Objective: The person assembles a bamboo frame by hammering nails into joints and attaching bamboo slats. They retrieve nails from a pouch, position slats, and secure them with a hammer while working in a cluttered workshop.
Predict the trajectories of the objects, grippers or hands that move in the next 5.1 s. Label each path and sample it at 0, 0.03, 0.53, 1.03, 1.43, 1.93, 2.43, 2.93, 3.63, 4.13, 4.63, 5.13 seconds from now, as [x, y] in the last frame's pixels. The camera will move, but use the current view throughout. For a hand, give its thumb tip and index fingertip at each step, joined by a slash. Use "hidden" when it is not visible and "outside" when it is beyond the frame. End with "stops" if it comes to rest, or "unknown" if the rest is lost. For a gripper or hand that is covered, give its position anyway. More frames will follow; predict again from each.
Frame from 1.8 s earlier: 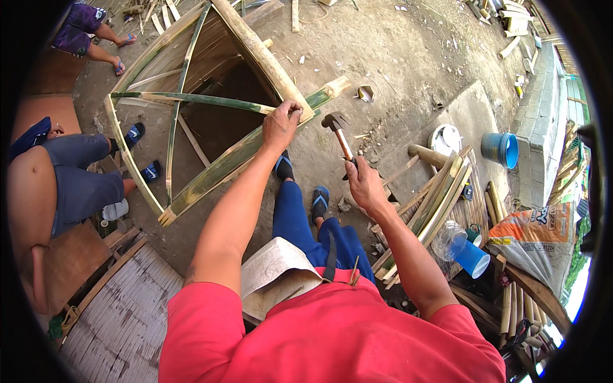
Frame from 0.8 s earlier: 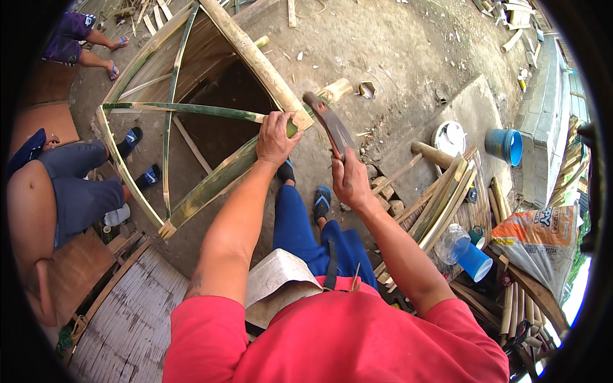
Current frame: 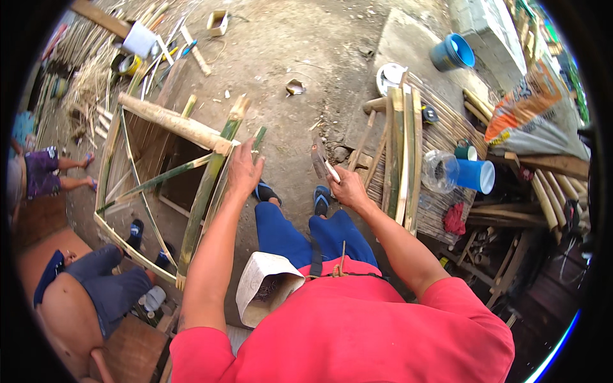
claw hammer: [329, 169] [336, 169] [405, 185] [426, 192] [428, 198] [375, 176] [316, 222] [258, 228] [210, 140] [231, 130] [229, 130] [197, 180]
dark green bamboo slat: [415, 158] [415, 158] [421, 163] [427, 180] [427, 160] [353, 166] [261, 237] [216, 265] [194, 214] [199, 207] [202, 210] [193, 215]
left hand: [263, 162]/[254, 142] [276, 164]/[269, 144] [342, 200]/[338, 187] [352, 252]/[342, 248] [308, 260]/[305, 256] [298, 280]/[295, 272] [301, 302]/[299, 295] [226, 251]/[222, 247] [179, 225]/[176, 224] [188, 196]/[184, 195] [187, 197]/[185, 197] [171, 234]/[169, 235]
right hand: [331, 178]/[335, 175] [340, 179]/[343, 176] [402, 192]/[409, 184] [421, 183]/[419, 180] [435, 174]/[406, 159] [376, 175]/[332, 178] [307, 241]/[297, 231] [271, 239]/[266, 230] [215, 149]/[208, 134] [221, 136]/[228, 131] [220, 137]/[228, 131] [193, 189]/[198, 184]

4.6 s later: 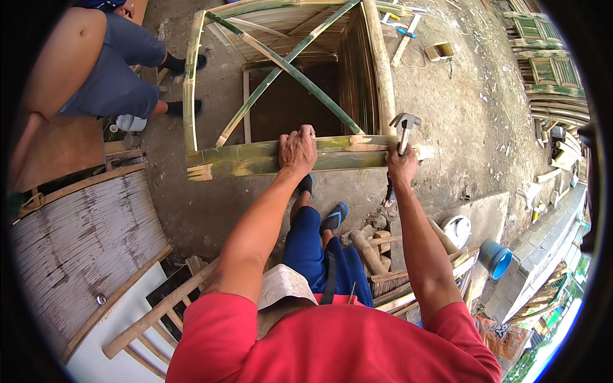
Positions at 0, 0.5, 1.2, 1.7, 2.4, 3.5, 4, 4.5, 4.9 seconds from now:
claw hammer: [400, 151] [351, 150] [198, 161] [194, 153] [201, 157] [348, 211] [377, 221] [386, 216] [399, 213]
left hand: [313, 137]/[310, 133] [258, 138]/[255, 135] [192, 154]/[191, 153] [212, 156]/[186, 151] [212, 156]/[183, 152] [293, 316]/[302, 308] [284, 278]/[284, 272] [310, 286]/[312, 280] [367, 219]/[376, 209]
right hand: [391, 145]/[398, 149] [339, 150]/[344, 151] [218, 176]/[190, 155] [214, 174]/[190, 147] [223, 176]/[202, 152] [342, 220]/[349, 212] [369, 229]/[375, 219] [379, 223]/[384, 215] [392, 221]/[397, 214]

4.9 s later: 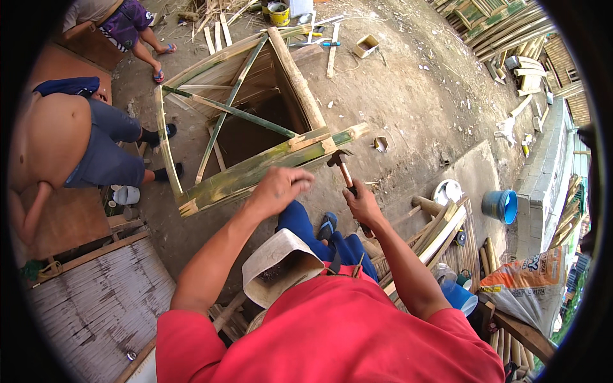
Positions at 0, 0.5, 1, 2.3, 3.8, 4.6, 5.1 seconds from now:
claw hammer: [350, 184] [349, 155] [343, 135] [380, 198] [411, 291] [372, 207] [356, 158]
tan bamboo slat: hidden hidden hidden [442, 254] [453, 279] [307, 134] [246, 142]
left hand: [304, 187]/[311, 178] [320, 133]/[316, 132] [316, 133]/[315, 129] [353, 158]/[353, 148] [406, 267]/[406, 262] [302, 158]/[299, 149] [237, 151]/[231, 150]
right hand: [345, 192]/[350, 186] [350, 170]/[354, 154] [343, 151]/[345, 140] [375, 200]/[380, 197] [408, 288]/[414, 287] [361, 200]/[356, 192] [343, 149]/[345, 145]

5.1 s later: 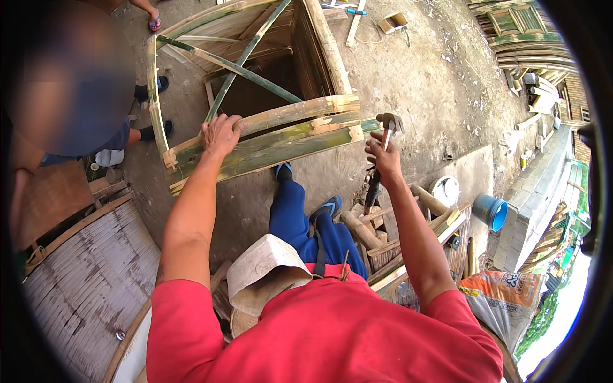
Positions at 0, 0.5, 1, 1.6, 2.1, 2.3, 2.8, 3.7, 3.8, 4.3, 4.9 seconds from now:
claw hammer: [382, 153] [374, 122] [335, 98] [310, 111] [312, 111] [309, 112] [299, 117] [318, 219] [320, 219] [307, 196] [241, 125]
tan bamboo slat: [263, 121] [250, 110] [246, 127] [249, 131] [254, 129] [257, 130] [249, 130] [249, 127] [249, 127] [249, 127] [241, 132]
left hand: [245, 124]/[237, 120] [252, 114]/[238, 115] [273, 124]/[277, 125] [250, 130]/[241, 125] [265, 124]/[253, 121] [263, 125]/[252, 122] [262, 171]/[262, 164] [294, 285]/[294, 275] [296, 289]/[296, 280] [285, 308]/[283, 303] [168, 164]/[166, 163]
right hand: [371, 140]/[372, 135] [364, 109]/[374, 104] [333, 105]/[335, 86] [316, 122]/[310, 102] [317, 120]/[313, 100] [313, 120]/[309, 101] [304, 127]/[298, 107] [320, 229]/[321, 217] [322, 231]/[323, 220] [308, 209]/[307, 199] [241, 133]/[239, 121]

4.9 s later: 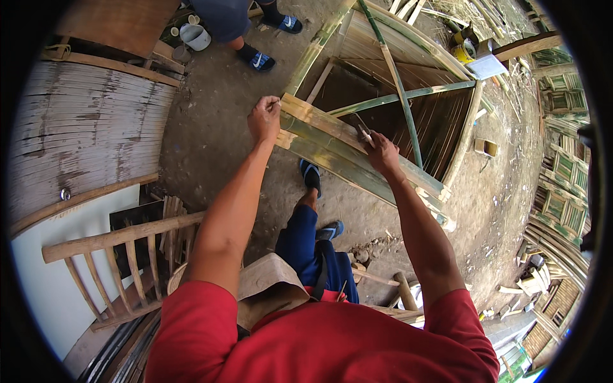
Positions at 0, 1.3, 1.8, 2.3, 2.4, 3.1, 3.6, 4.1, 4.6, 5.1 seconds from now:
claw hammer: [368, 138] [335, 128] [298, 102] [318, 114] [302, 108] [303, 99] [341, 144] [386, 254] [413, 294] [430, 291]
left hand: [278, 103]/[275, 99] [286, 99]/[281, 97] [286, 99]/[282, 97] [299, 106]/[276, 90] [298, 106]/[277, 91] [298, 106]/[278, 92] [294, 126]/[285, 107] [298, 295]/[297, 289] [333, 310]/[332, 303] [451, 234]/[454, 231]
right hand: [365, 144]/[368, 133] [336, 148]/[342, 140] [306, 127]/[310, 112] [314, 134]/[319, 114] [309, 133]/[312, 118] [306, 129]/[312, 114] [340, 172]/[347, 166] [373, 274]/[384, 261] [397, 310]/[405, 299] [416, 301]/[419, 296]

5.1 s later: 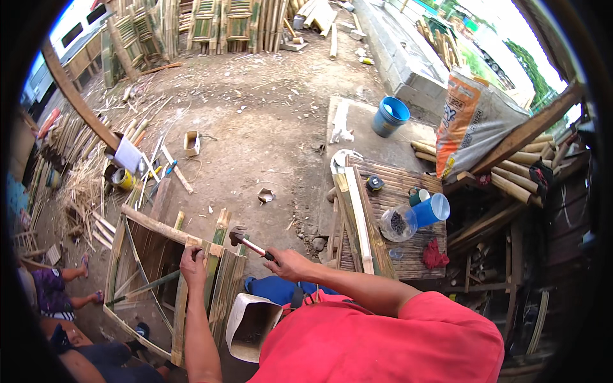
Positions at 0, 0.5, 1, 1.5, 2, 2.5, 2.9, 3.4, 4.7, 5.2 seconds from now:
claw hammer: [257, 249] [227, 250] [213, 243] [204, 244] [210, 235] [213, 237] [203, 234] [204, 236] [374, 266] [298, 264]
green and tan bamboo slat: hidden hidden hidden hidden hidden hidden hidden hidden [355, 232] [247, 243]
left hand: [201, 252]/[200, 249] [196, 255]/[192, 253] [195, 249]/[191, 247] [196, 244]/[193, 244] [198, 253]/[185, 251] [198, 253]/[191, 255] [196, 252]/[189, 253] [196, 252]/[189, 253] [323, 265]/[321, 260] [258, 259]/[255, 252]
right hand: [267, 265]/[269, 255] [237, 263]/[242, 258] [219, 252]/[226, 248] [210, 252]/[214, 247] [218, 245]/[223, 242] [221, 249]/[218, 242] [208, 243]/[210, 238] [215, 245]/[221, 241] [365, 260]/[362, 255] [286, 274]/[279, 270]

